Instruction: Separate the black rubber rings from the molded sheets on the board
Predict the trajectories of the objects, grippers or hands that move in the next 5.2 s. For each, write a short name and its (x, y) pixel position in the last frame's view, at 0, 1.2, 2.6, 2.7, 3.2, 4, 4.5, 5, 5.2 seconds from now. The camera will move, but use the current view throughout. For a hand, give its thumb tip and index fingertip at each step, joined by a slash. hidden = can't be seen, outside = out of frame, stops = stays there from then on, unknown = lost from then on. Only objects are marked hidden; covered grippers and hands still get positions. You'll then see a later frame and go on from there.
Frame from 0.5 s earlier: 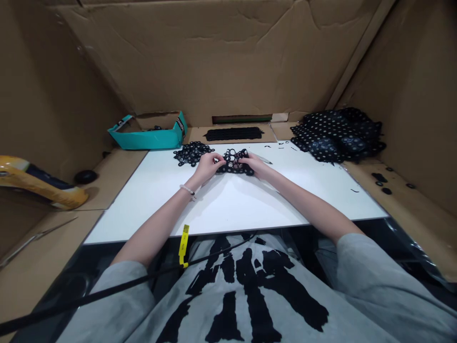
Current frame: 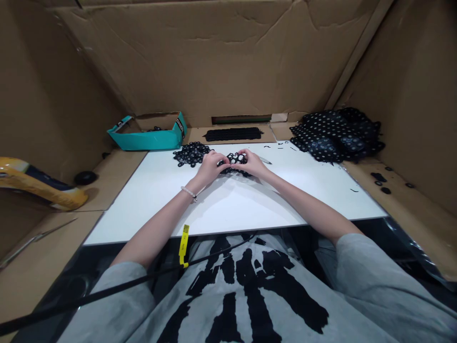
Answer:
left hand: (230, 165)/(229, 167) (208, 156)/(209, 153) (232, 167)/(229, 166) (229, 165)/(228, 165) (222, 162)/(222, 160) (205, 156)/(208, 153) (232, 169)/(229, 165) (206, 157)/(210, 155) (212, 161)/(216, 159)
right hand: (230, 166)/(237, 156) (231, 168)/(237, 168) (231, 166)/(234, 162) (231, 168)/(234, 163) (235, 168)/(233, 163) (233, 169)/(238, 168) (234, 168)/(234, 160) stops

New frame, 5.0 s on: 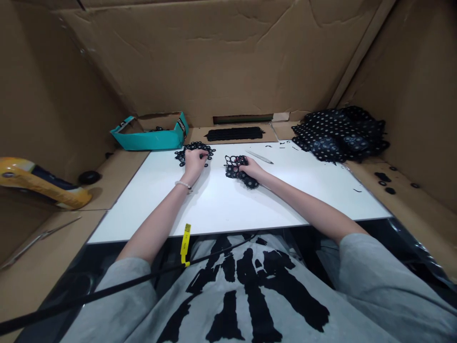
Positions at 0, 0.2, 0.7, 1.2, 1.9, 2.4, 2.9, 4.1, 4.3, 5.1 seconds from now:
left hand: (207, 156)/(211, 155) (214, 160)/(217, 159) (229, 168)/(227, 167) (213, 158)/(215, 158) (200, 151)/(202, 150) (231, 168)/(229, 169) unknown

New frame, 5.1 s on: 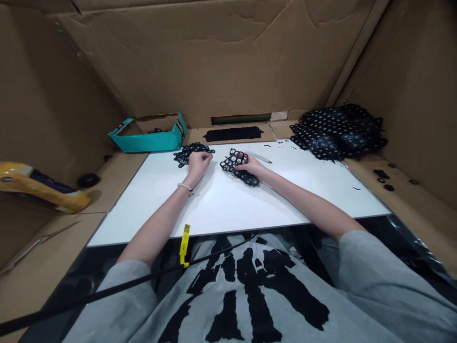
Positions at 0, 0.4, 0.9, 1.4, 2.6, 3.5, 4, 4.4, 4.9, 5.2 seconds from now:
left hand: (213, 157)/(214, 158) (228, 171)/(227, 168) (202, 154)/(203, 150) (220, 158)/(219, 160) (228, 165)/(230, 166) (231, 168)/(231, 168) (209, 152)/(209, 147) (230, 172)/(228, 166) (232, 170)/(229, 166) (229, 165)/(231, 166)

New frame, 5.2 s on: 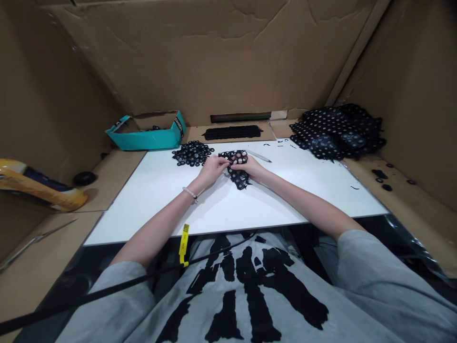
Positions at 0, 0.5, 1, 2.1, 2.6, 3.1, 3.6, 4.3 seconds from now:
left hand: (228, 164)/(230, 165) (218, 159)/(217, 157) (224, 159)/(223, 160) (211, 152)/(212, 155) (232, 170)/(231, 166) (219, 158)/(221, 161) (228, 165)/(228, 162) (230, 170)/(231, 169)

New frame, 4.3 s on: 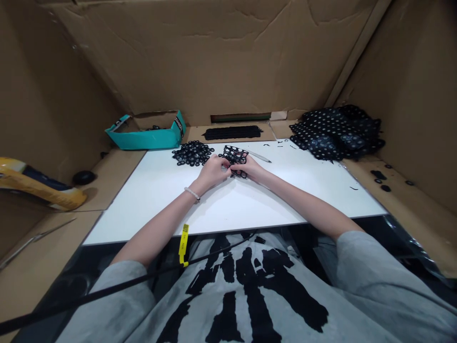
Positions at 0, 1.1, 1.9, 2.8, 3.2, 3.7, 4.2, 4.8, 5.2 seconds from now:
black molded rubber sheet: (235, 161) (230, 165) (259, 164) (230, 130) (228, 133) (226, 128) stops
left hand: (230, 170)/(231, 170) (213, 154)/(217, 144) (228, 180)/(229, 176) (214, 127)/(207, 125) (211, 131)/(210, 127) (195, 131)/(198, 130) (170, 157)/(169, 155) (172, 155)/(171, 153) (185, 150)/(185, 148)
right hand: (230, 167)/(234, 159) (233, 177)/(239, 176) (289, 153)/(292, 151) (251, 131)/(255, 132) (247, 129)/(250, 123) (219, 152)/(223, 140) (225, 139)/(223, 134) (222, 138)/(223, 136) (195, 155)/(204, 144)

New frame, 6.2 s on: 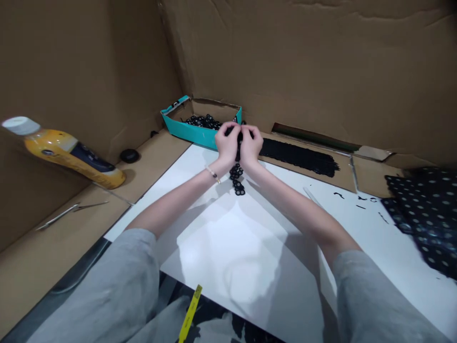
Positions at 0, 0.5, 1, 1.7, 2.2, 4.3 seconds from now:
large bunch of black rubber rings: (239, 143) (207, 118) stops
small bunch of black rubber rings: (237, 178) (237, 178) (237, 178) (236, 174) (233, 176) (205, 119)
left hand: (232, 124)/(238, 124) (208, 104)/(203, 104) unknown

